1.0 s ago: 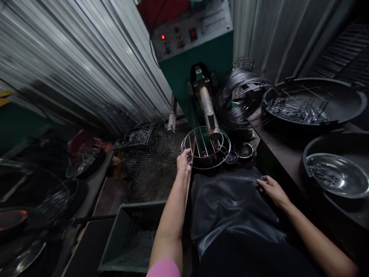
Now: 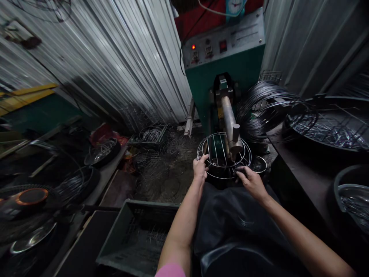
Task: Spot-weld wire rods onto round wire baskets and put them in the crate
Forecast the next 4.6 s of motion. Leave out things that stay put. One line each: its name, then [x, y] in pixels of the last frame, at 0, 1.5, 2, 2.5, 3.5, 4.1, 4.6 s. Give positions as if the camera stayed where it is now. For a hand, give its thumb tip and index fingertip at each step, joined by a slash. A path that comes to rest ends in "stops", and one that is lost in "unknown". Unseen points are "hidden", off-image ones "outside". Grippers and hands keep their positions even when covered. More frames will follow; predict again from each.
left hand: [208, 154]/[203, 158] [210, 152]/[207, 159] [206, 151]/[203, 156] [207, 161]/[202, 165] [213, 160]/[206, 163] stops
right hand: [236, 171]/[235, 171] [235, 166]/[234, 166] [270, 202]/[268, 202] [265, 199]/[265, 194] [238, 171]/[237, 171] [237, 170]/[236, 169] [237, 167]/[235, 167]

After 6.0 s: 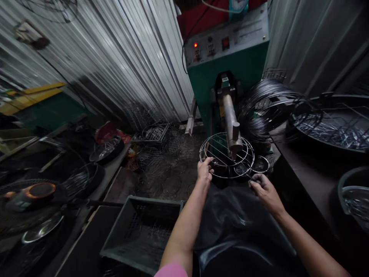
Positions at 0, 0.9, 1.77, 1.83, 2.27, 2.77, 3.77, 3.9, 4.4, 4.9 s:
left hand: [213, 157]/[207, 160] [212, 159]/[206, 159] [214, 154]/[208, 157] [214, 154]/[208, 158] [213, 155]/[208, 161] [206, 151]/[203, 155] [215, 158]/[206, 160] [215, 157]/[206, 159] [213, 158]/[204, 160] [213, 154]/[207, 158]
right hand: [249, 180]/[251, 180] [236, 173]/[235, 173] [236, 164]/[235, 166] [236, 164]/[235, 165] [236, 163]/[235, 164] [266, 196]/[263, 195] [236, 172]/[232, 171] [236, 171]/[232, 170] [236, 171]/[232, 170] [235, 166]/[232, 167]

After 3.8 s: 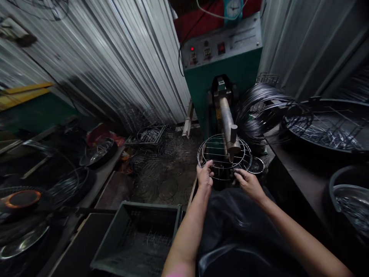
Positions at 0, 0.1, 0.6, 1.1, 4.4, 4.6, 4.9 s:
left hand: [212, 160]/[204, 162] [213, 159]/[204, 161] [211, 160]/[202, 163] [211, 156]/[205, 160] [223, 227]/[223, 221] [224, 226]/[225, 221] [238, 212]/[240, 201]

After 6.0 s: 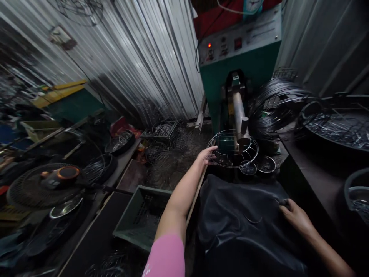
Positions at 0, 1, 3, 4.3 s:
left hand: [218, 147]/[215, 150] [220, 149]/[213, 151] [216, 152]/[210, 156] [219, 150]/[210, 152]
right hand: [279, 203]/[280, 204] [243, 164]/[242, 164] [272, 190]/[276, 190] [241, 166]/[239, 165]

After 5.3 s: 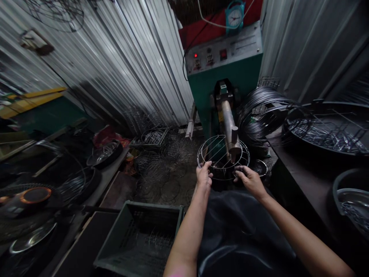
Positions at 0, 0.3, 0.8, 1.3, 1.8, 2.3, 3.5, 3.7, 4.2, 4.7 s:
left hand: [211, 159]/[205, 163] [212, 160]/[205, 164] [212, 159]/[206, 163] [204, 150]/[201, 156] [204, 161]/[198, 165] [204, 161]/[197, 161] [205, 159]/[198, 161] [205, 158]/[199, 160] [205, 159]/[200, 163] [209, 159]/[201, 160]
right hand: [235, 170]/[234, 170] [237, 171]/[235, 170] [236, 169]/[235, 169] [266, 195]/[263, 195] [259, 192]/[262, 194] [236, 174]/[234, 173] [237, 171]/[235, 170] [236, 168]/[234, 168] [250, 180]/[247, 176] [232, 176]/[228, 175]

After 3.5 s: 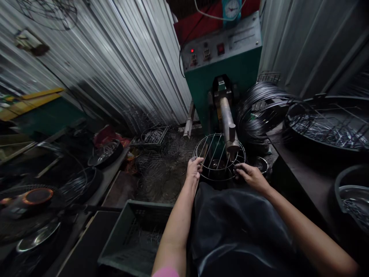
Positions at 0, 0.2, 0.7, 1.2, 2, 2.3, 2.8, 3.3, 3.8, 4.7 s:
left hand: [203, 158]/[197, 160] [204, 157]/[198, 159] [204, 158]/[198, 162] [208, 158]/[199, 159] [209, 156]/[202, 159] [210, 155]/[205, 159] [205, 148]/[202, 153] [203, 156]/[198, 159] [202, 160]/[197, 162] [204, 160]/[198, 161]
right hand: [236, 169]/[234, 169] [235, 167]/[233, 167] [250, 178]/[246, 175] [231, 175]/[227, 174] [233, 168]/[230, 168] [231, 166]/[229, 167] [254, 228]/[250, 227] [259, 226]/[254, 225] [270, 221]/[265, 221] [232, 175]/[232, 175]

